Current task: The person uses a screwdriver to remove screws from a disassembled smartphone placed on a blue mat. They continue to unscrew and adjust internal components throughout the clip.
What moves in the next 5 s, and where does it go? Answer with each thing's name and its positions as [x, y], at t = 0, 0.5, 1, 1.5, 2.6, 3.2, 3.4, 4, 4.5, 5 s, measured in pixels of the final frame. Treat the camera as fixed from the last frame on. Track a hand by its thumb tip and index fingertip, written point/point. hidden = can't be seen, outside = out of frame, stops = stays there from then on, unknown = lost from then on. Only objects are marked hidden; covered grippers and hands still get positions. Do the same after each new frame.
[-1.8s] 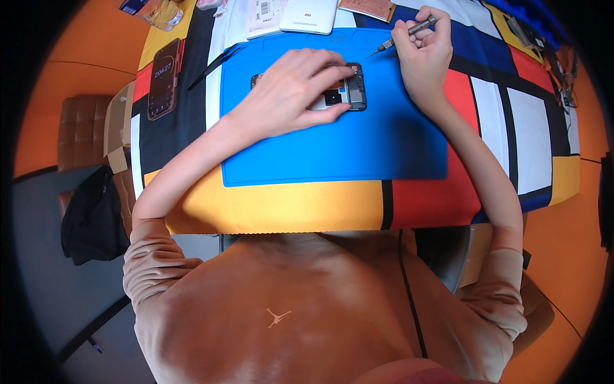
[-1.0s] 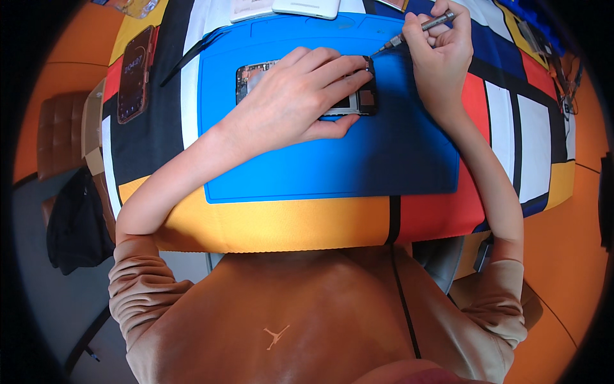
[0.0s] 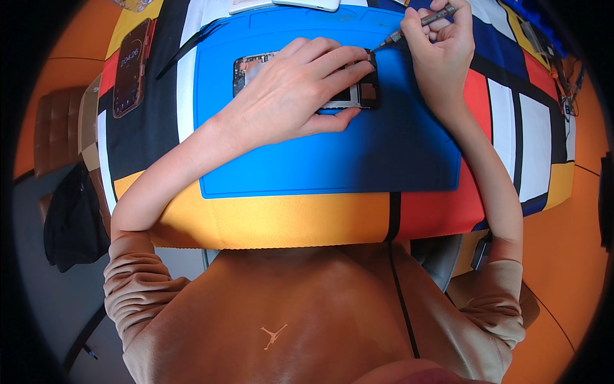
gray precision screwdriver: [413, 29] [415, 30] [413, 28] [399, 22] [404, 17] stops
right hand: [408, 14]/[428, 10] [409, 14]/[426, 9] [407, 13]/[426, 10] [388, 21]/[403, 1] [393, 16]/outside [394, 14]/outside [395, 12]/outside [390, 8]/outside [390, 20]/[405, 1] [392, 20]/[409, 3]

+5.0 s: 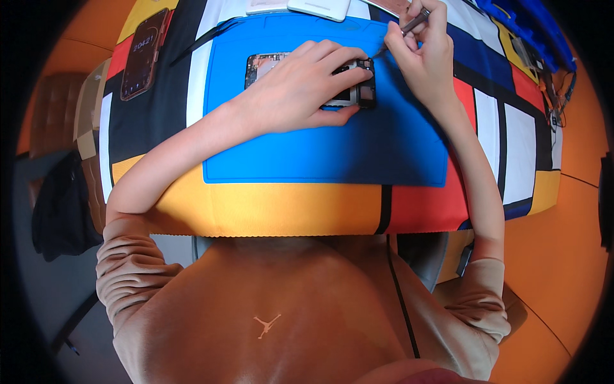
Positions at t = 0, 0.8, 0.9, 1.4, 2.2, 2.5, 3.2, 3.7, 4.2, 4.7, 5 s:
gray precision screwdriver: [401, 34] [420, 27] [423, 27] [419, 45] [413, 52] [413, 54] [400, 50] stops
right hand: [389, 32]/[406, 18] [417, 16]/[434, 17] [421, 16]/[437, 17] [412, 30]/[436, 25] [404, 41]/[424, 37] [404, 41]/[423, 39] [384, 34]/[400, 28] [385, 39]/[400, 28] [391, 43]/[407, 32] [388, 41]/[401, 26] [389, 46]/[404, 29]

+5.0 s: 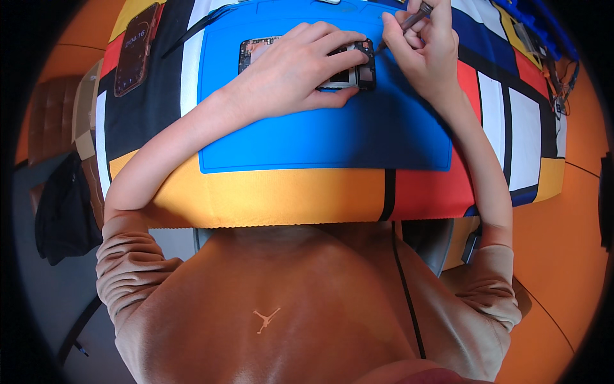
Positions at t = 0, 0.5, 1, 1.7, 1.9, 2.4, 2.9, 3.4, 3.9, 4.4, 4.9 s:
gray precision screwdriver: [402, 30] [400, 32] [403, 31] [401, 31] [400, 30] [420, 10] [422, 9] [418, 42] [416, 48] [417, 44] [418, 38]
right hand: [388, 27]/[403, 9] [387, 31]/[403, 15] [387, 25]/[404, 13] [386, 24]/[402, 11] [388, 22]/[406, 13] outside/[437, 4] outside/[437, 2] [406, 28]/[432, 24] [407, 32]/[431, 30] [408, 29]/[430, 27] [411, 23]/[439, 24]

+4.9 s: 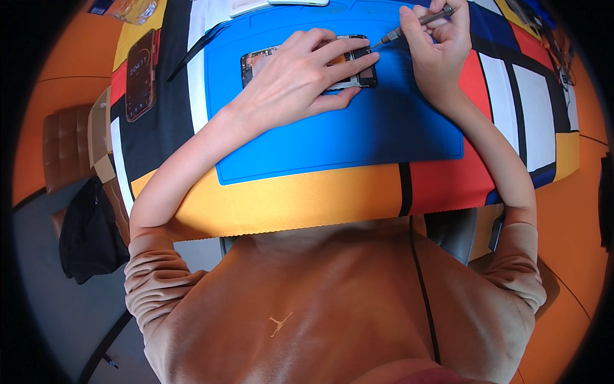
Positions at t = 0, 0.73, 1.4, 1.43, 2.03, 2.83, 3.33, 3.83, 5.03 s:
gray precision screwdriver: [411, 28] [410, 27] [409, 27] [409, 27] [412, 34] [408, 53] [403, 55] [394, 51] [390, 41]
left hand: [351, 91]/[372, 60] [353, 90]/[377, 54] [354, 91]/[377, 57] [354, 91]/[376, 58] [348, 91]/[365, 73] [351, 93]/[361, 73] [350, 93]/[357, 74] stops
right hand: [401, 14]/[428, 10] [397, 13]/[424, 9] [399, 15]/[424, 10] [399, 15]/[424, 10] [400, 20]/[422, 13] [384, 46]/[409, 42] [379, 50]/[400, 44] [364, 50]/[380, 39] [370, 48]/[382, 44]

